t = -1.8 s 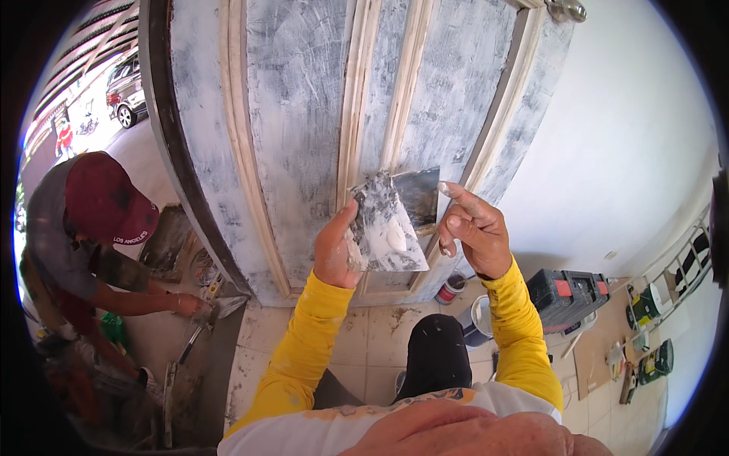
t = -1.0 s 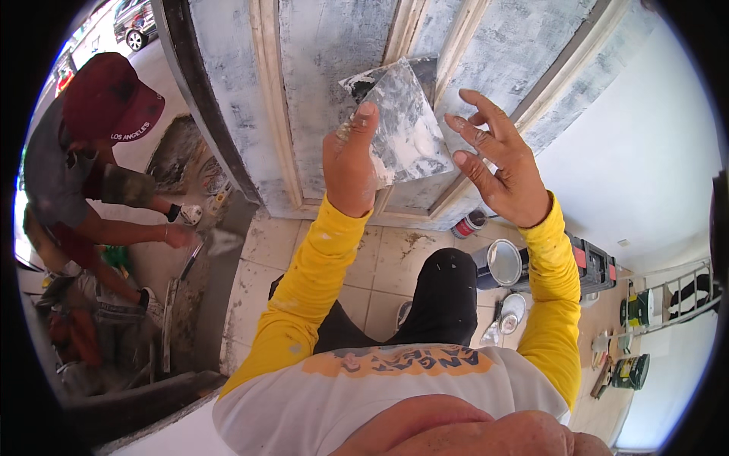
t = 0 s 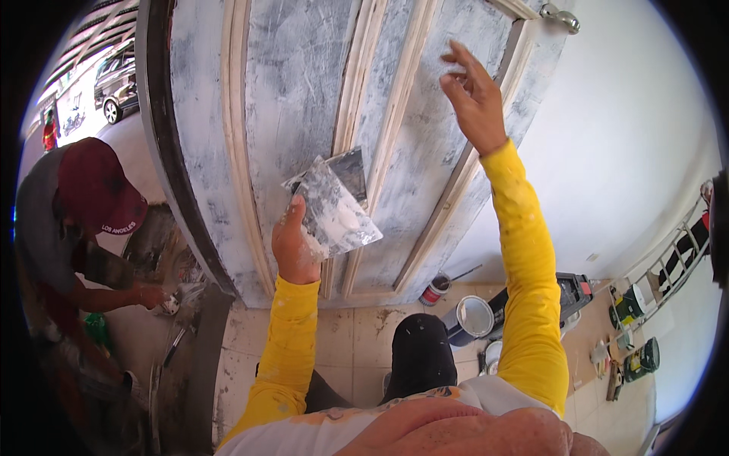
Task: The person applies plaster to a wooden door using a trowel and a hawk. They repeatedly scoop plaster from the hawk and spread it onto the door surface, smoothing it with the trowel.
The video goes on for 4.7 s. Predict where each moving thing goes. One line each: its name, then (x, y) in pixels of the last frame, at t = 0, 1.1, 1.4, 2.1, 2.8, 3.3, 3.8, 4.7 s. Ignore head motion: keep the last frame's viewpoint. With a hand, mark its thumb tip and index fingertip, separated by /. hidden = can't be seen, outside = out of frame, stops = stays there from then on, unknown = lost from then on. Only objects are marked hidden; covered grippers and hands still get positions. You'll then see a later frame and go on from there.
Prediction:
right hand: (448, 78)/(448, 46) (474, 12)/outside (469, 5)/outside (466, 8)/outside (474, 17)/outside (463, 10)/outside outside outside

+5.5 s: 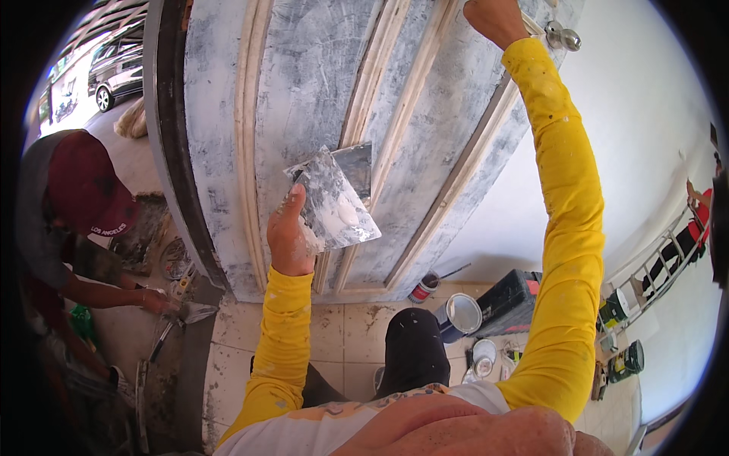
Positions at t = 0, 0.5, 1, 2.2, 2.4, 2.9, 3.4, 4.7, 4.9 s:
dark steel scraper blade: (353, 168) (352, 168) (354, 169) (340, 164) (337, 160) (338, 163) (334, 161) (343, 164) (345, 166)
left hand: (295, 190)/(309, 179) (294, 194)/(307, 183) (302, 196)/(307, 184) (303, 200)/(302, 180) (303, 208)/(294, 183) (283, 200)/(295, 187) (285, 199)/(293, 184) (288, 189)/(301, 177) (289, 188)/(302, 178)
right hand: outside outside (480, 3)/outside (406, 201)/(359, 205) (424, 180)/(382, 164) outside outside (472, 11)/outside (473, 12)/outside

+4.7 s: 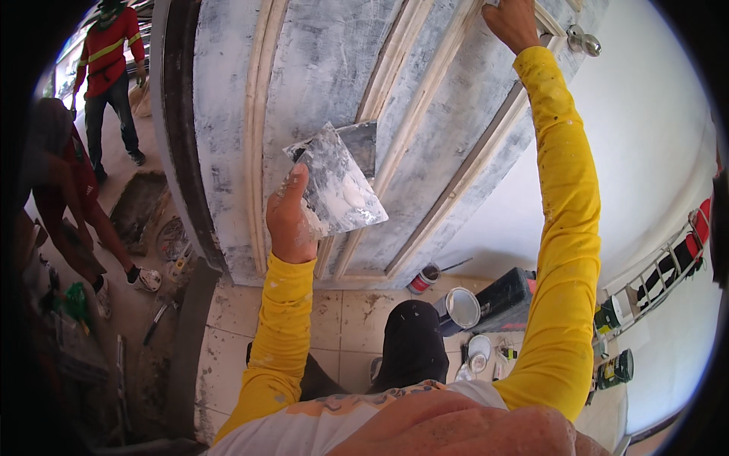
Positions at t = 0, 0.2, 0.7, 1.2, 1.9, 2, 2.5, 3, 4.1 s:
dark steel scraper blade: (359, 146) (361, 148) (365, 149) (335, 128) (335, 131) (334, 130) (342, 128) (341, 133) (347, 135)
left hand: (299, 168)/(312, 157) (300, 167)/(314, 158) (301, 168)/(314, 159) (296, 175)/(317, 180) (299, 173)/(315, 178) (300, 173)/(315, 180) (311, 199)/(302, 170) (291, 173)/(308, 170) (296, 173)/(313, 175)
right hand: (498, 6)/outside (498, 6)/outside (479, 22)/outside (371, 220)/(365, 183) (387, 226)/(369, 198) (389, 225)/(374, 196) (432, 187)/(425, 150) (552, 62)/(564, 39) (540, 50)/(557, 36)

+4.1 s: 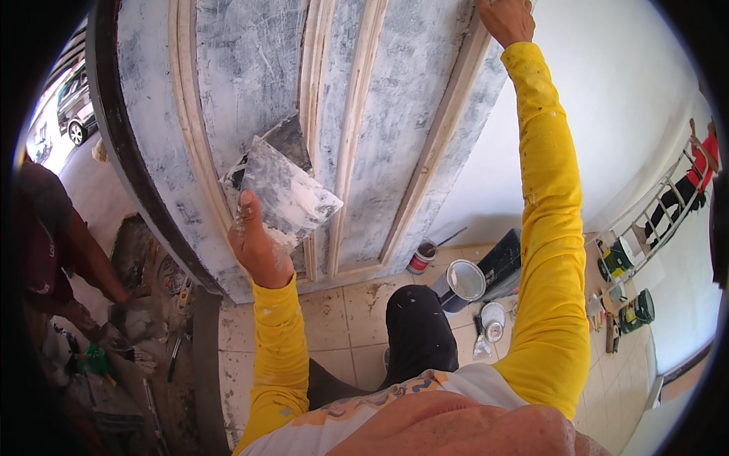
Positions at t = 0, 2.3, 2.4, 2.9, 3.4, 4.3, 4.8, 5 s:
dark steel scraper blade: (286, 141) (270, 145) (272, 144) (268, 141) (273, 142) (281, 143) (284, 141) (287, 141)
left hand: (243, 196)/(264, 191) (247, 203)/(265, 207) (250, 197)/(269, 218) (248, 198)/(259, 192) (248, 194)/(267, 224) (255, 194)/(273, 210) (260, 192)/(273, 197) (261, 193)/(277, 205)
right hand: outside (465, 92)/(463, 60) (496, 40)/(497, 11) outside (502, 1)/outside outside (518, 4)/outside (525, 10)/outside

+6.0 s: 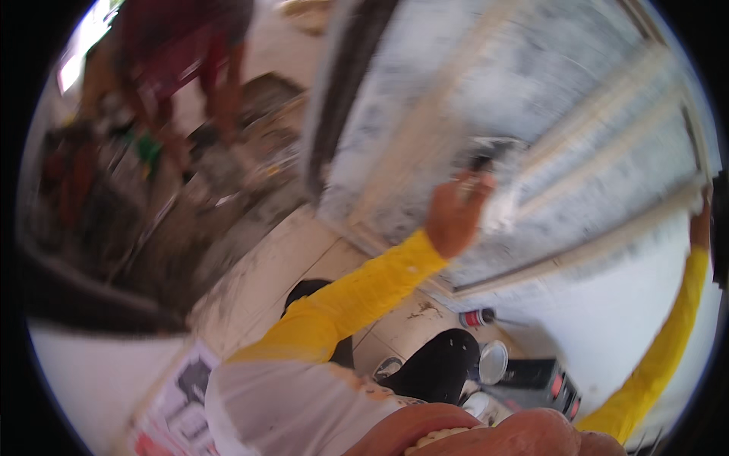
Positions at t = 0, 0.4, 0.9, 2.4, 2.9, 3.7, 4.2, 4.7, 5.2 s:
plaster-covered steel scraper blade: (499, 188) (487, 194) (489, 196) (509, 226) (490, 187) (521, 172) (497, 166) (490, 163) (493, 171)
dark steel scraper blade: (492, 149) (513, 157) (517, 163) (581, 248) (568, 266) (524, 263) (692, 230) (712, 214) (705, 214)
left hand: (487, 196)/(487, 179) (468, 170)/(462, 195) (470, 170)/(472, 182) (478, 234)/(497, 185) (483, 194)/(481, 188) (515, 189)/(508, 188) (480, 166)/(480, 151) (473, 165)/(480, 158) (473, 171)/(482, 166)
right hand: (699, 210)/(705, 185) (692, 199)/(709, 188) (699, 165)/(701, 156) (576, 266)/(581, 253) (563, 288)/(568, 272) (534, 282)/(537, 253) (676, 231)/(684, 198) (693, 205)/(698, 183) (681, 201)/(686, 193)

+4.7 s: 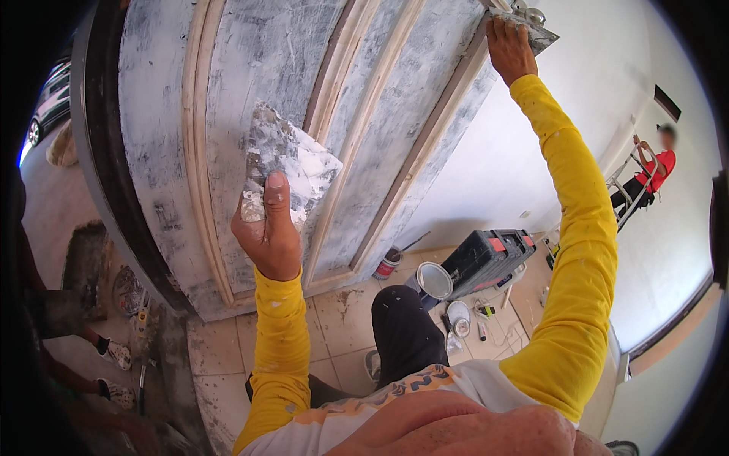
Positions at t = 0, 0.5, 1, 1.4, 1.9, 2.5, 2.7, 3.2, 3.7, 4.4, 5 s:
plaster-covered steel scraper blade: (288, 163) (296, 167) (311, 170) (329, 175) (337, 179) (357, 196) (369, 203) (317, 204) (329, 212) (309, 189) (180, 224)
dark steel scraper blade: (525, 33) (517, 38) (525, 29) (520, 31) (511, 40) (461, 164) (450, 176) (367, 271) (350, 290) (351, 235) (358, 128)
left hand: (274, 180)/(276, 166) (279, 185)/(282, 172) (295, 184)/(298, 171) (315, 187)/(318, 178) (322, 192)/(327, 187) (337, 190)/(344, 175) (348, 199)/(354, 176) (300, 200)/(309, 178) (316, 203)/(317, 191) (312, 219)/(290, 178) (188, 239)/(164, 221)
right hand: (498, 40)/(493, 21) (485, 45)/(486, 35) (492, 38)/(493, 25) (484, 38)/(489, 22) (474, 47)/(478, 34) (474, 149)/(458, 109) (454, 172)/(442, 146) (376, 279)/(372, 266) (360, 292)/(352, 285) (365, 234)/(364, 219) (384, 112)/(382, 96)

